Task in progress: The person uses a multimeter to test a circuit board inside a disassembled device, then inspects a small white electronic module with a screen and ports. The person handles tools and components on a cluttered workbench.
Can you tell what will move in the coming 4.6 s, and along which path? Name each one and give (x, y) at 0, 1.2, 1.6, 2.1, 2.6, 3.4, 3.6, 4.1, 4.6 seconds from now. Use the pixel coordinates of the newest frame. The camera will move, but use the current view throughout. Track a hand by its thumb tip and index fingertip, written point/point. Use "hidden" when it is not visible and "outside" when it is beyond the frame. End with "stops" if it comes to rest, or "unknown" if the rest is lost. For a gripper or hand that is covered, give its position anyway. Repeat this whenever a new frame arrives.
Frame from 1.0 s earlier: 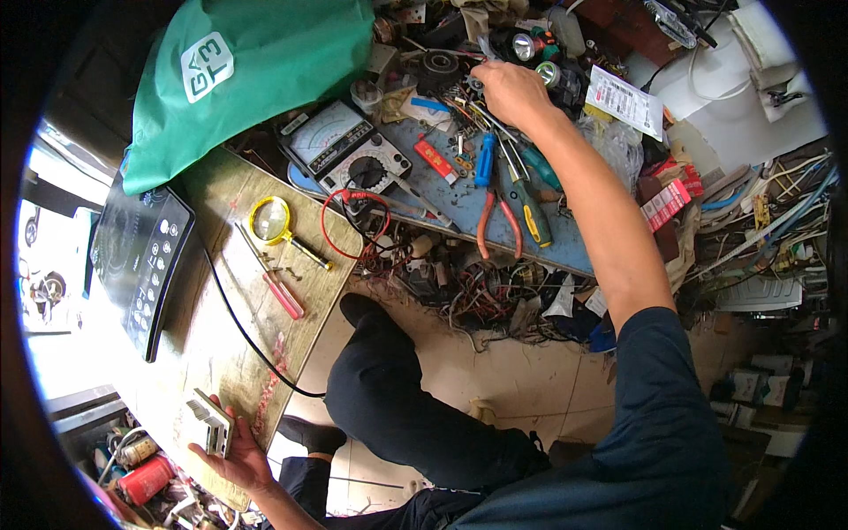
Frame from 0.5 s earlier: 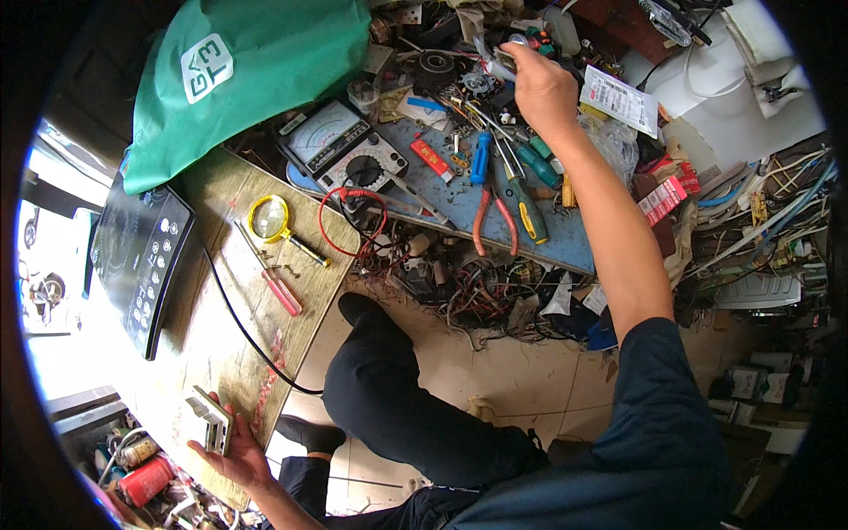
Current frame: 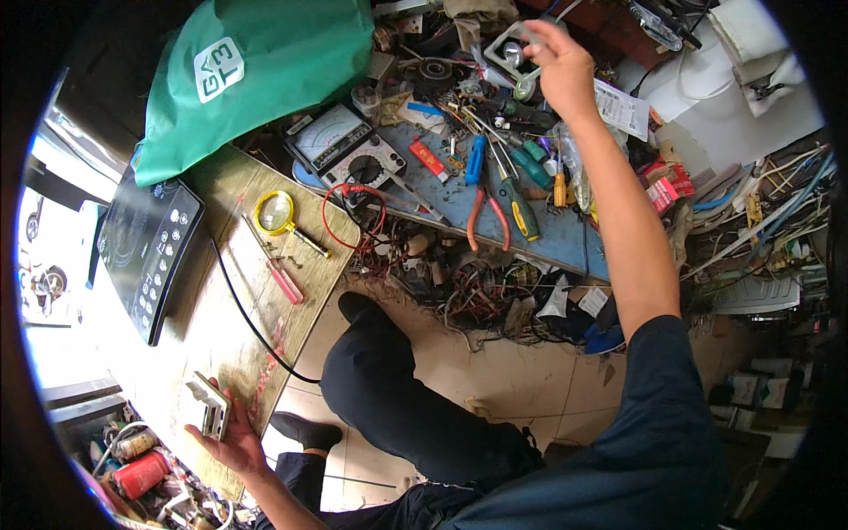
small white electronic module: (208, 407) (201, 397) (198, 386) (206, 394) (219, 393) (209, 381) stops
square beige plastic frame: (515, 50) (468, 166) (460, 180) stops
left hand: (184, 424)/(196, 386) (184, 412)/(197, 372) (180, 398)/(201, 364) (186, 397)/(210, 363) (193, 399)/(209, 369) (192, 395)/(207, 364) (190, 391)/(206, 360) (186, 391)/(205, 360) (186, 396)/(203, 367)
right hand: (537, 44)/(529, 23) (472, 214)/(464, 200) (354, 395)/(349, 385) (212, 386)/(202, 374) (203, 365)/(200, 342) (209, 378)/(207, 349) (207, 376)/(209, 346) (206, 381)/(206, 349) (204, 386)/(205, 356)

